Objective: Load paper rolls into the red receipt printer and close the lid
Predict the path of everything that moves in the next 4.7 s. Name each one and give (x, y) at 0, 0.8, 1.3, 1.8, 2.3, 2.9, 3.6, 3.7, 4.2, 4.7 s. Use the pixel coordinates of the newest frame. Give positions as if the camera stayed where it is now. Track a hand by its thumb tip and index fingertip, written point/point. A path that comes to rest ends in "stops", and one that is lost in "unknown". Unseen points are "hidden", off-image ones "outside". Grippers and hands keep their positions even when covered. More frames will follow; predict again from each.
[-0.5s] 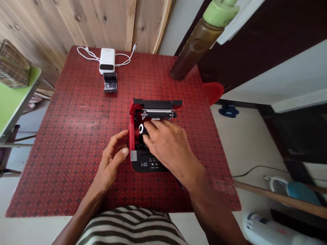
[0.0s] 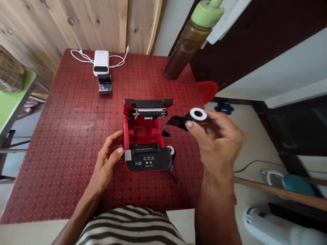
black lid of red receipt printer: (149, 107) (149, 107) (149, 107) (149, 107) (149, 107) (149, 107) (149, 108) (151, 116) (146, 128) (146, 128)
black paper roll with white core: (197, 118) (169, 123) stops
black paper roll with white core: (171, 152) (171, 152) (183, 149) (144, 135) (140, 133) (140, 131) (143, 135) (144, 138) hidden hidden
left hand: (121, 147)/(123, 132) (121, 146)/(124, 133) (124, 147)/(124, 134) (125, 147)/(125, 135) (125, 147)/(126, 135) (125, 146)/(125, 135) (121, 106)/(127, 103) (124, 109)/(129, 112) (133, 141)/(126, 123) (129, 142)/(125, 127)
right hand: (183, 120)/(189, 114) (174, 142)/(172, 133) (177, 151)/(174, 142) (150, 138)/(142, 140) (144, 130)/(135, 133) (147, 141)/(135, 143) (155, 145)/(150, 154) (159, 148)/(150, 154) (157, 153)/(150, 158) (157, 156)/(155, 148)

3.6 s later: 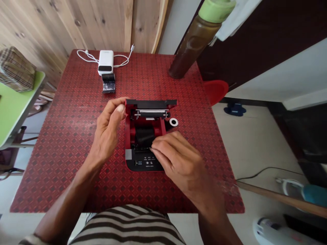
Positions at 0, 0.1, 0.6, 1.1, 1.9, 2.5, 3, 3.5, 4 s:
black lid of red receipt printer: (151, 108) (152, 115) (147, 128) (147, 128) (150, 106) stops
black paper roll with white core: (145, 135) (145, 138) hidden hidden hidden (145, 136) (140, 134) (142, 132) (188, 155)
left hand: (122, 104)/(129, 102) (125, 108)/(130, 111) (134, 140)/(127, 122) (130, 141)/(127, 126) (132, 147)/(128, 129) (131, 147)/(128, 130) (130, 149)/(128, 130) (130, 148)/(127, 129) (127, 148)/(126, 129)
right hand: (156, 145)/(150, 154) (160, 148)/(150, 154) (158, 153)/(150, 158) (158, 156)/(156, 149) (165, 164)/(172, 150) (168, 159)/(174, 146) (142, 131)/(137, 133) (144, 132)/(138, 134) (184, 158)/(184, 148)

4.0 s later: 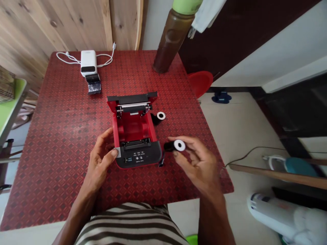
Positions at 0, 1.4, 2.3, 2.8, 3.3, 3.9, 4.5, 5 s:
black lid of red receipt printer: (132, 102) (132, 102) (132, 102) (132, 102) (132, 102) (134, 124) (134, 125) (133, 103)
black paper roll with white core: (159, 118) (193, 149) (132, 130) (128, 131) (131, 133) hidden hidden hidden
black paper roll with white core: (176, 146) (161, 147) stops
left hand: (116, 147)/(114, 129) (117, 147)/(115, 129) (118, 147)/(116, 131) (118, 147)/(116, 130) (97, 108)/(106, 98) (122, 137)/(114, 119) (121, 137)/(116, 121) (120, 147)/(115, 129)
right hand: (172, 149)/(172, 140) (178, 153)/(169, 137) (135, 125)/(126, 130) (132, 142)/(121, 138) (139, 145)/(132, 151) (141, 152)/(131, 155) (136, 152)/(131, 139) (156, 153)/(154, 144)

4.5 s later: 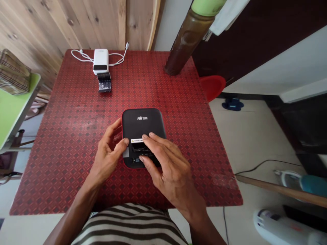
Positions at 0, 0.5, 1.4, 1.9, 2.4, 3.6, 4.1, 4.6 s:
black lid of red receipt printer: (144, 125) (145, 103) stops
black paper roll with white core: hidden hidden (140, 131) (140, 131) (138, 132) (203, 111) (169, 120) (168, 118)
left hand: (130, 136)/(125, 120) (128, 146)/(124, 128) (129, 145)/(125, 127) (121, 144)/(123, 129) (121, 142)/(123, 129) (128, 146)/(124, 129) stops
right hand: (144, 153)/(140, 140) (165, 156)/(165, 147) (169, 156)/(172, 145) (146, 131)/(136, 132) (139, 124)/(131, 123) (197, 109)/(205, 106) (163, 123)/(167, 117) (171, 153)/(165, 144)

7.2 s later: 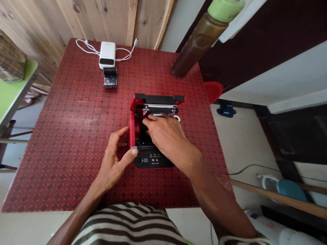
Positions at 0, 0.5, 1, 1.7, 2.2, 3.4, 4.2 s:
black lid of red receipt printer: (158, 102) (158, 102) (158, 102) (160, 110) (153, 123) (157, 103) (157, 103)
black paper roll with white core: (145, 129) (146, 130) (146, 130) (151, 133) stops
left hand: (137, 146)/(131, 128) (136, 146)/(130, 128) (137, 146)/(130, 128) (129, 109)/(138, 102) (141, 134)/(133, 114) (138, 147)/(132, 133) (136, 146)/(132, 132)
right hand: (148, 124)/(144, 128) (157, 137)/(148, 145) (156, 133)/(154, 142) (164, 149)/(157, 151) (163, 150)/(158, 150) (171, 158)/(177, 144) (168, 162)/(174, 142)

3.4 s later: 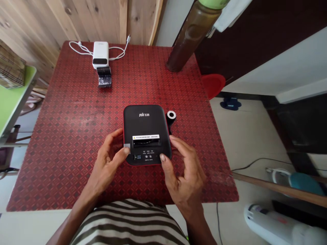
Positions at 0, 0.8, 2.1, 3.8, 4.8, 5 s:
black paper roll with white core: (170, 118) (170, 118) (170, 118) hidden (139, 128) (141, 130)
black paper roll with white core: (143, 130) (143, 130) (188, 137) (171, 157) hidden hidden
right hand: (164, 154)/(169, 140) (161, 158)/(167, 138) (180, 143)/(183, 133) unknown

